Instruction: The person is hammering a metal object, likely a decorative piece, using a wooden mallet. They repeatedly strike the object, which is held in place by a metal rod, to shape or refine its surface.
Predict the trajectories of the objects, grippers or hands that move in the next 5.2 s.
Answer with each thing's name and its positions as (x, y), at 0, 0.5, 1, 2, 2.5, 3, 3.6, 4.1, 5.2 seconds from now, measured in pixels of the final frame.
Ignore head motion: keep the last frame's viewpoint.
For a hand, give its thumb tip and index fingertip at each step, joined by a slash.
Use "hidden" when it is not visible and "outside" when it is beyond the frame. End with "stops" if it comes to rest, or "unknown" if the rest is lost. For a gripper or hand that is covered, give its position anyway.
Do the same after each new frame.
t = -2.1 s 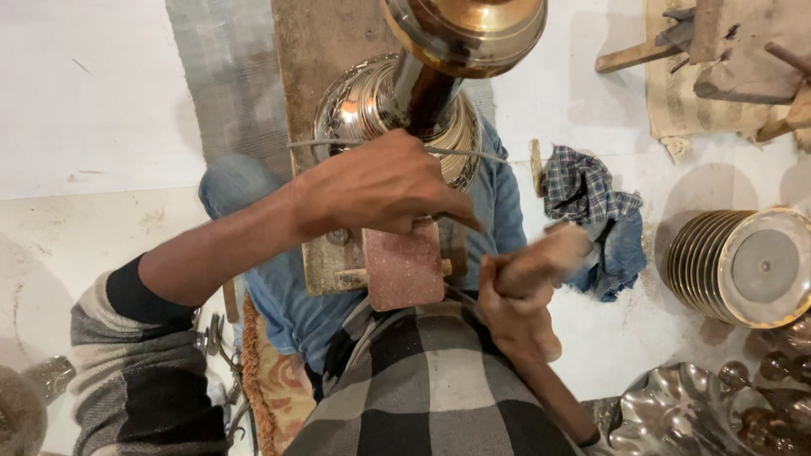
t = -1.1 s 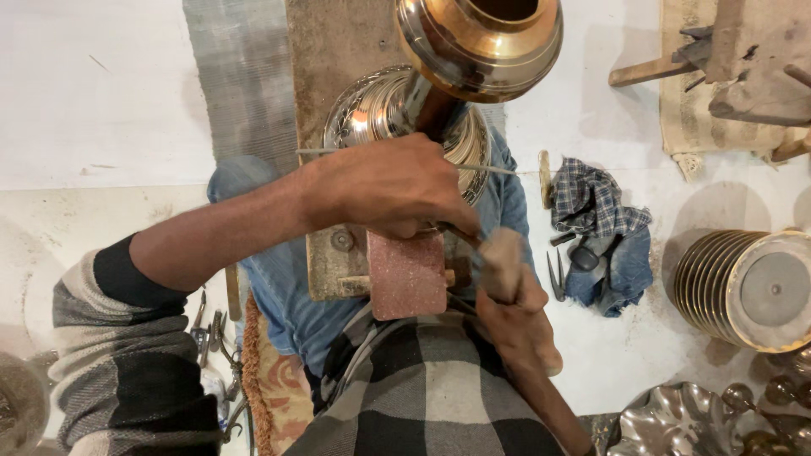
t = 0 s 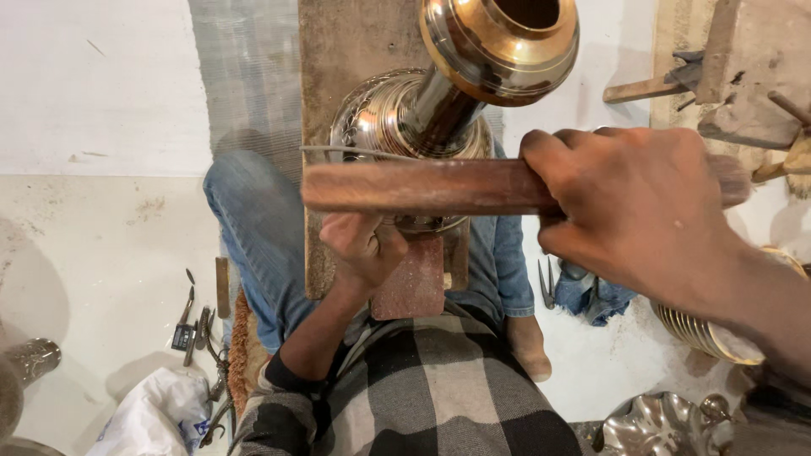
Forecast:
wooden mallet stick: (507, 186) (509, 221) (534, 282) (560, 228) (456, 166) (437, 194) (457, 231) (478, 271) (480, 248)
small metal engraving chisel: hidden hidden (441, 222) (425, 204) (373, 190) (337, 239) (369, 239) (398, 239) (391, 217)
left hand: (383, 199)/(398, 194) (413, 209)/(433, 192) (426, 221)/(454, 215) (406, 196)/(440, 193) (351, 187)/(373, 179) (341, 208)/(353, 212) (375, 219)/(381, 203) (389, 226)/(414, 231) (383, 250)/(402, 202)
right hand: (560, 206)/(562, 179) (536, 255)/(538, 225) (491, 278)/(505, 269) (509, 256)/(516, 243) (522, 224)/(523, 183) (522, 217)/(539, 187) (515, 265)/(515, 228) (485, 289)/(495, 282) (494, 281)/(502, 245)

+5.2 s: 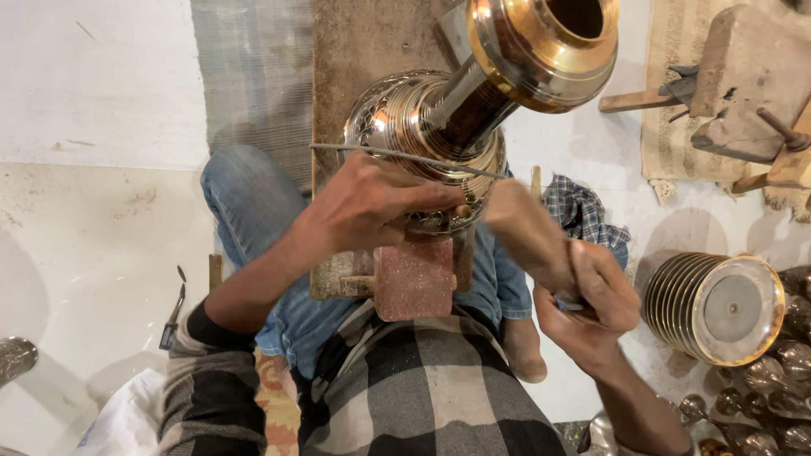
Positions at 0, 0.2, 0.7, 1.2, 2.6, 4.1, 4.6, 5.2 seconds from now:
wooden mallet stick: (537, 244) (554, 234) (483, 207) (501, 209) (509, 281) (524, 249) (568, 285) (549, 253)
small metal engraving chisel: (449, 210) (442, 209) (404, 229) (370, 246) hidden hidden (368, 210) (480, 243)
shiny brass vase: (468, 108) (468, 108) (468, 108) (468, 108) (468, 108) (468, 108) (472, 123) (456, 129)
left hand: (437, 244)/(463, 196) (435, 237)/(450, 194) (387, 212)/(409, 200) (380, 222)/(389, 211) (427, 250)/(441, 241) (382, 217)/(395, 218) (385, 219)/(377, 199) (465, 235)/(485, 220)
right hand: (546, 278)/(566, 242) (552, 266)/(559, 226) (554, 241)/(521, 192) (539, 250)/(472, 197) (546, 308)/(559, 287) (572, 285)/(541, 219) (489, 278)/(529, 253) (563, 296)/(592, 249)

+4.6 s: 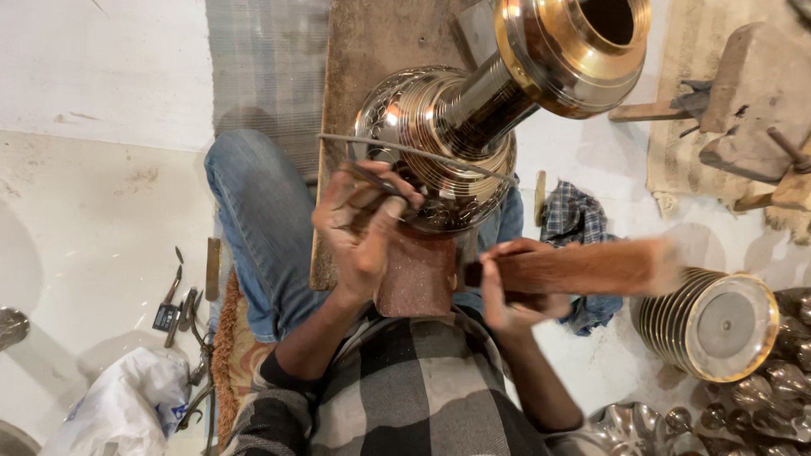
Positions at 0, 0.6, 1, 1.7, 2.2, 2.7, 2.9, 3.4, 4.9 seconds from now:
wooden mallet stick: (570, 270) (552, 239) (615, 255) (611, 276) (586, 288) (548, 277) (544, 273) (578, 282) (621, 225)
small metal engraving chisel: (378, 184) (484, 226) (496, 226) (516, 227) (536, 233) (543, 225) (543, 227) (549, 238) (465, 240)
shiny brass vase: (482, 106) (466, 113) stops
left hand: (393, 194)/(388, 171) (470, 217)/(492, 202) (471, 232)/(466, 223) (508, 226)/(520, 215) (508, 227)/(546, 224) (510, 207)/(552, 213) (505, 212)/(550, 219) (517, 219)/(563, 229) (472, 213)/(481, 196)
right hand: (492, 260)/(533, 236) (562, 282)/(595, 236) (660, 265)/(651, 251) (598, 304)/(627, 268) (574, 311)/(598, 294) (528, 305)/(566, 276) (528, 306)/(563, 274) (566, 305)/(596, 286) (649, 242)/(655, 216)

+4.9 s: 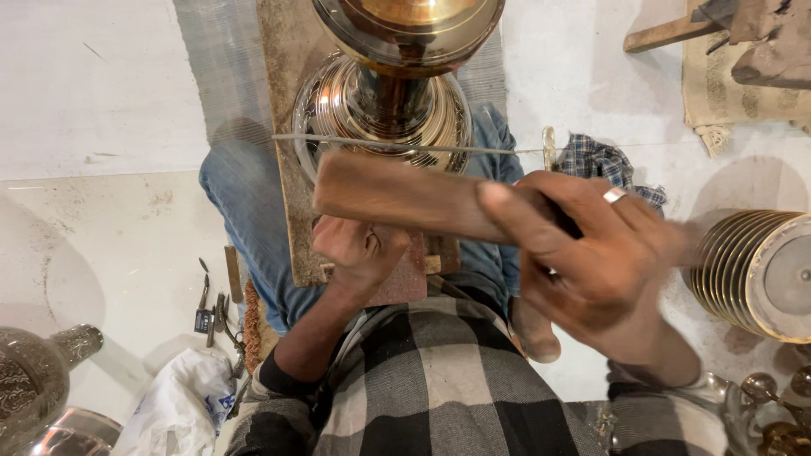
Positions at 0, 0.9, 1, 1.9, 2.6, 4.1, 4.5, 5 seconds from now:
wooden mallet stick: (469, 206) (518, 242) (513, 232) (505, 257) (503, 216) (488, 211) (477, 172) (542, 185)
small metal engraving chisel: (371, 237) hidden hidden (460, 203) hidden (378, 177) (378, 225) (383, 214)
left hand: (378, 207)/(380, 188) (418, 200)/(427, 184) (424, 202)/(433, 184) (422, 194)/(467, 196) (391, 188)/(429, 176) (390, 177)/(383, 149) (395, 204)/(386, 188) (391, 185)/(404, 147)
right hand: (520, 220)/(485, 193) (542, 270)/(549, 224) (533, 275)/(550, 234) (487, 287)/(516, 253) (537, 259)/(546, 207) (463, 228)/(504, 217) (519, 186)/(510, 146) (592, 218)/(558, 166)

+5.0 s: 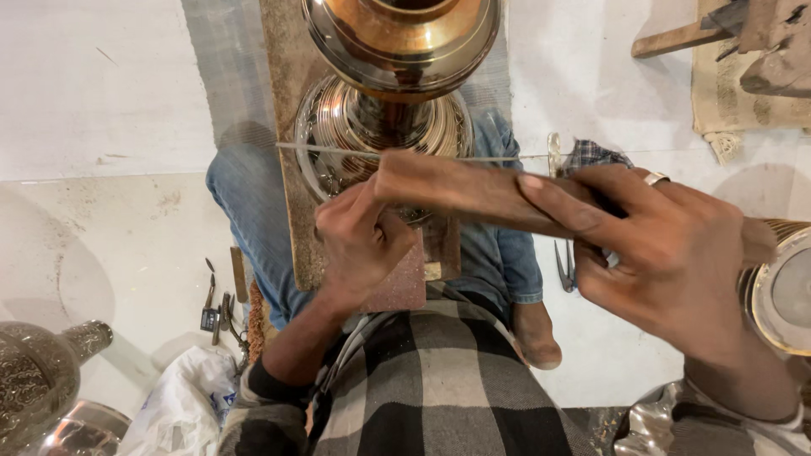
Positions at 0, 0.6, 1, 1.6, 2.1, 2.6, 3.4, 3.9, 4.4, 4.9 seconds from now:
wooden mallet stick: (532, 205) (528, 224) (507, 248) (524, 275) (566, 215) (561, 215) (510, 214) (506, 173) (567, 192) (614, 189)
small metal engraving chisel: (378, 228) (425, 207) (461, 192) (471, 216) (451, 183) (425, 188) (384, 163) (379, 206) (404, 182) (468, 174)
left hand: (386, 199)/(399, 163) (397, 190)/(443, 174) (411, 194)/(473, 183) (425, 193)/(477, 205) (406, 177)/(449, 168) (386, 200)/(421, 171) (393, 165)/(397, 144) (396, 184)/(389, 157) (401, 171)/(421, 141) (418, 175)/(478, 162)
right hand: (582, 237)/(547, 189) (564, 269)/(576, 231) (492, 300)/(526, 255) (501, 292)/(540, 263) (540, 272)/(562, 219) (556, 267)/(569, 207) (506, 267)/(527, 210) (562, 190)/(542, 148) (629, 230)/(601, 172) (570, 254)/(585, 212)

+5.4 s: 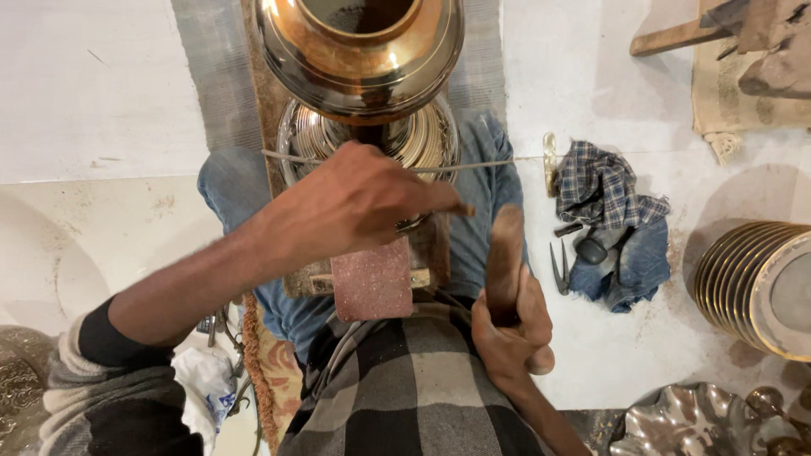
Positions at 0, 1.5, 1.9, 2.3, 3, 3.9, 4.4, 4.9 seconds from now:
wooden mallet stick: (504, 266) (498, 221) (523, 263) (386, 215) (333, 234) (489, 221) (525, 252) (472, 208)
small metal engraving chisel: (450, 208) (411, 193) (304, 197) (305, 237) (317, 262) (381, 191) (405, 216) (375, 203)
shiny brass vase: (366, 122) (366, 122) (356, 115) (348, 123) stops
left hand: (402, 198)/(456, 193) (358, 200)/(400, 180) (328, 204)/(310, 175) (322, 219)/(303, 199) (341, 235)/(336, 234) (339, 203)/(381, 177) (359, 200)/(412, 189) (335, 217)/(364, 193)
right hand: (489, 293)/(525, 263) (531, 268)/(540, 214) (448, 276)/(467, 257) (450, 269)/(434, 215) (390, 238)/(258, 195) (485, 276)/(499, 223) (496, 278)/(504, 258) (508, 250)/(501, 180)

